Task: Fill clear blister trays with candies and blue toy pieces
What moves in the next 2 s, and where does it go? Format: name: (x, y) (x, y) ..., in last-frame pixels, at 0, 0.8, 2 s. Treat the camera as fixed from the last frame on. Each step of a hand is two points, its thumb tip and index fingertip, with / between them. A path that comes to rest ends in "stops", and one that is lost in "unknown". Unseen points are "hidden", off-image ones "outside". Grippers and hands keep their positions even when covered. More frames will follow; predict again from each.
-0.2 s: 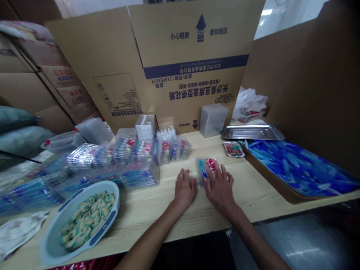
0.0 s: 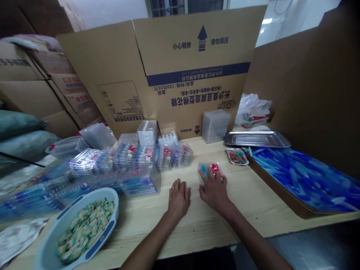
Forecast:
filled clear blister tray: (211, 173) (196, 149) (199, 182)
left hand: (187, 189)/(185, 183) (188, 163)/(188, 150) (192, 199)/(194, 186)
right hand: (202, 184)/(202, 168) (192, 157)/(192, 147) (200, 192)/(195, 180)

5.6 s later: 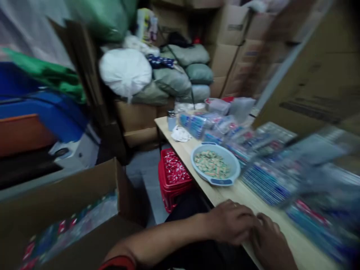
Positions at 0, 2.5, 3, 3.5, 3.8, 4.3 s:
right hand: (256, 228)/(249, 221) outside unknown

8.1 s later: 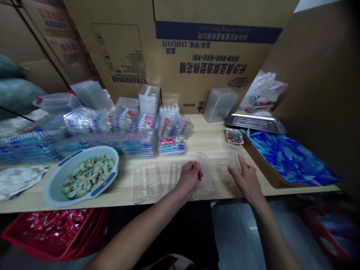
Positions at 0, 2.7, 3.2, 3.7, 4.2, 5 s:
clear blister tray: (205, 174) (210, 168) stops
left hand: (201, 162)/(200, 170) (150, 183)/(151, 176) (159, 185)/(164, 180) (202, 195)/(209, 189) (205, 196)/(211, 187) (179, 188)/(182, 179)

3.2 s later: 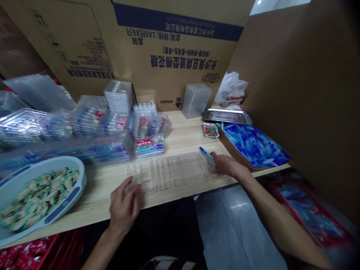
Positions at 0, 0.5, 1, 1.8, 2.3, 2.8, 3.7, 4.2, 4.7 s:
blue toy piece: (206, 155) (207, 161) (202, 156) (202, 156) (206, 156) (206, 163) stops
blue toy piece: hidden hidden hidden hidden hidden hidden (220, 138) (141, 172) (129, 184)
left hand: (136, 194)/(141, 187) (183, 194)/(190, 187) (186, 194)/(191, 185) (159, 192)/(161, 183) (181, 194)/(183, 173) (169, 190)/(164, 173) (212, 174)/(213, 170) (202, 206)/(206, 205) (113, 216)/(121, 201)
right hand: (219, 168)/(212, 157) (200, 153)/(200, 155) (183, 156)/(183, 155) (170, 164)/(167, 158) (207, 150)/(200, 147) unknown

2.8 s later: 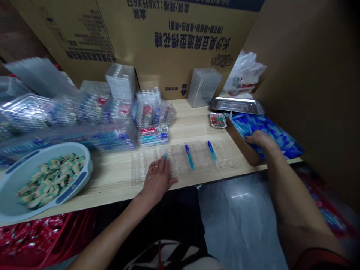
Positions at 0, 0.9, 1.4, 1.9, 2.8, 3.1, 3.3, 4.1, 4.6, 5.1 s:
blue toy piece: hidden (229, 127) (148, 159) (135, 170) (129, 175) stops
green and beige wrapped candy: hidden hidden hidden hidden hidden hidden hidden (45, 177) (54, 172) (47, 172)
left hand: (173, 179)/(168, 162) (217, 165)/(218, 161) (205, 195)/(209, 194) (118, 200)/(125, 187) (118, 201)/(120, 181) (60, 191)/(67, 181) (64, 188)/(70, 181) (39, 174)/(40, 169) (51, 173)/(55, 164) (45, 173)/(47, 165)

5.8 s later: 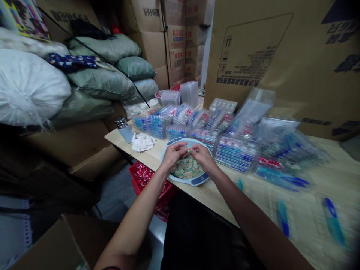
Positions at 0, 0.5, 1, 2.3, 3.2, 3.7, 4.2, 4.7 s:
green and beige wrapped candy: (188, 151) (188, 152) (214, 151) (273, 200) hidden hidden hidden hidden
left hand: (187, 149)/(188, 146) (183, 154)/(186, 154) (220, 152)/(213, 146) (277, 202)/(275, 195) (270, 234)/(269, 231) (203, 168)/(207, 166) (185, 161)/(187, 156) (184, 154)/(185, 153)
right hand: (189, 149)/(191, 151) (190, 149)/(191, 150) (213, 152)/(215, 153) (293, 184)/(281, 174) (282, 191)/(272, 188) (228, 164)/(221, 163) (196, 163)/(194, 157) (187, 155)/(186, 157)

